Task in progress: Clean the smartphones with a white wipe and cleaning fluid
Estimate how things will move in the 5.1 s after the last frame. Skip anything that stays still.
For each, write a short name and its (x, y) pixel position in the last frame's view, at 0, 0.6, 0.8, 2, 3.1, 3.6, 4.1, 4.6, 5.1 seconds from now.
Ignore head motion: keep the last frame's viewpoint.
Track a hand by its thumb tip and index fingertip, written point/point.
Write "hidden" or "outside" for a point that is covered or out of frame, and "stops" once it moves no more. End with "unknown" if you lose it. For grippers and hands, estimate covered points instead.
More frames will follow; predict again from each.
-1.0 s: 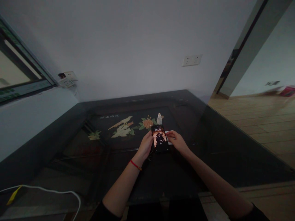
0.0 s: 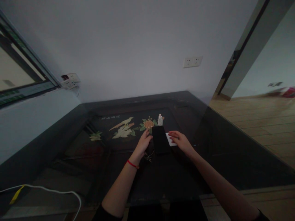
black smartphone: (160, 139) (155, 138) (156, 136) (156, 139) (157, 139) (157, 141) (159, 147) stops
black phone case: (160, 140) (155, 138) (156, 137) (156, 139) (157, 139) (157, 141) (159, 146) stops
left hand: (153, 137)/(150, 129) (157, 136)/(149, 126) (156, 134)/(150, 123) (156, 142)/(158, 136) (157, 143)/(157, 136) (157, 145)/(158, 137) (159, 153)/(162, 145) (159, 153)/(162, 146) (158, 154)/(160, 148)
right hand: (171, 138)/(169, 134) (166, 139)/(164, 134) (171, 127)/(169, 124) (171, 135)/(165, 130) (171, 132)/(164, 129) (171, 133)/(165, 133) (170, 137)/(164, 136) stops

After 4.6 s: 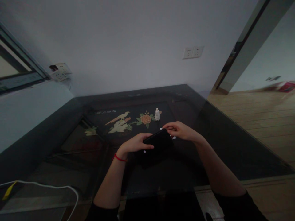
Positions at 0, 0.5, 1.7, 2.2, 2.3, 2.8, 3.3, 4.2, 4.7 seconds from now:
black smartphone: (156, 142) (155, 142) (155, 127) (159, 126) (160, 127) (159, 128) (159, 132) (155, 138) (156, 138)
black phone case: (155, 141) (155, 140) (152, 127) (156, 128) (156, 128) (146, 123) (141, 128) (140, 135) (141, 137)
left hand: (155, 148)/(159, 141) (154, 149)/(156, 142) (155, 129)/(152, 118) (160, 133)/(157, 119) (158, 132)/(155, 118) (146, 125)/(141, 115) (140, 127)/(136, 118) (138, 134)/(135, 129) (138, 136)/(133, 131)
right hand: (167, 134)/(161, 132) (166, 133)/(161, 131) (160, 120)/(160, 114) (163, 120)/(164, 116) (164, 120)/(165, 116) (162, 120)/(164, 113) (149, 119)/(152, 115) (142, 127)/(149, 122) unknown

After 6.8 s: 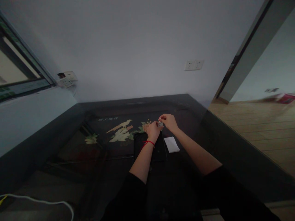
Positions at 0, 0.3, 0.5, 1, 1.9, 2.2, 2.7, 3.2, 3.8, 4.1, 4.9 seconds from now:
white dropper cap: (160, 120) (160, 120) (160, 119) (160, 120) (174, 136) (173, 136) (174, 119) (160, 117) (159, 120) stops
right hand: (159, 120)/(159, 120) (159, 120)/(158, 119) (160, 119)/(157, 118) (160, 118)/(159, 119) (174, 134)/(174, 134) (173, 134)/(173, 135) (174, 117)/(174, 117) (160, 116)/(160, 116) (160, 122)/(158, 121) (158, 121)/(158, 118) (161, 122)/(162, 119)

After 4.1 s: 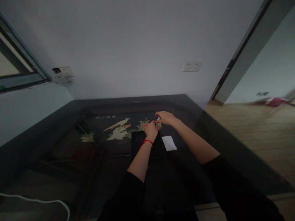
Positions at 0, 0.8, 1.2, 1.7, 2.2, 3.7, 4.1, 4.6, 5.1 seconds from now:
black phone case: (137, 144) (137, 144) (137, 144) (140, 145) (140, 138) (158, 153) (156, 152) (156, 152) (154, 146)
white wipe: (169, 143) (169, 143) (169, 143) (168, 143) (168, 139) (157, 133) (156, 134) stops
left hand: (160, 127)/(156, 125) (161, 126)/(156, 124) (142, 129)/(140, 126) (132, 143)/(132, 140) (135, 135)/(140, 134) (153, 141)/(162, 144) (152, 141)/(160, 144) (152, 141)/(161, 145) (150, 140)/(154, 137)
right hand: (156, 120)/(156, 117) (159, 121)/(160, 118) (174, 136)/(173, 135) (169, 145)/(173, 142) (171, 142)/(171, 138) (162, 136)/(156, 132) (157, 139)/(151, 137) (161, 138)/(155, 136) (163, 138)/(157, 135)

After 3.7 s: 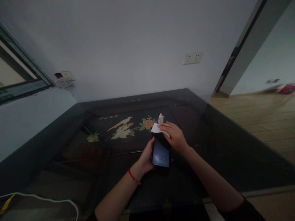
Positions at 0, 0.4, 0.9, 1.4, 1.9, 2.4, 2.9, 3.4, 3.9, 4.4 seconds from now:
black phone case: (161, 149) (160, 148) (159, 148) (157, 142) (158, 142) (155, 141) (157, 142) (159, 146) (153, 137) (152, 136)
white wipe: (159, 129) (159, 131) (161, 131) (160, 131) (165, 126) (159, 137) (161, 130) (162, 128) (152, 153) (151, 148)
left hand: (156, 138)/(165, 140) (154, 138)/(163, 140) (154, 137)/(164, 141) (152, 137)/(156, 134) (151, 136)/(161, 137) (148, 135)/(158, 134) (151, 136)/(159, 135) (154, 138)/(165, 139) (145, 134)/(154, 135) (145, 134)/(154, 135)
right hand: (164, 132)/(158, 128) (160, 136)/(153, 133) (163, 134)/(157, 133) (166, 134)/(159, 131) (168, 129)/(163, 126) (164, 139)/(155, 137) (166, 133)/(157, 131) (166, 132)/(159, 127) (155, 155)/(146, 155) (155, 152)/(144, 150)

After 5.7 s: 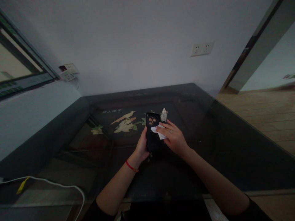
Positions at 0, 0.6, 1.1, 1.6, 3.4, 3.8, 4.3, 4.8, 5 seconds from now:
black phone case: (153, 133) (158, 137) (154, 134) (146, 128) (146, 132) (144, 129) (157, 135) (161, 146) (158, 140)
white wipe: (159, 131) (163, 127) (160, 132) (157, 140) (147, 150) (157, 138) (170, 121) (164, 126) (174, 120)
left hand: (147, 128)/(156, 127) (154, 130)/(154, 124) (149, 128)/(148, 121) (140, 129)/(135, 120) (139, 127)/(152, 126) (139, 126)/(149, 122) (150, 128)/(161, 128) (160, 135)/(170, 139) (152, 130)/(163, 133)
right hand: (164, 134)/(155, 131) (167, 129)/(160, 125) (161, 134)/(156, 131) (158, 141)/(152, 139) (152, 155)/(140, 154) (161, 142)/(152, 134) (168, 123)/(164, 117) (167, 129)/(158, 123) (179, 122)/(169, 116)

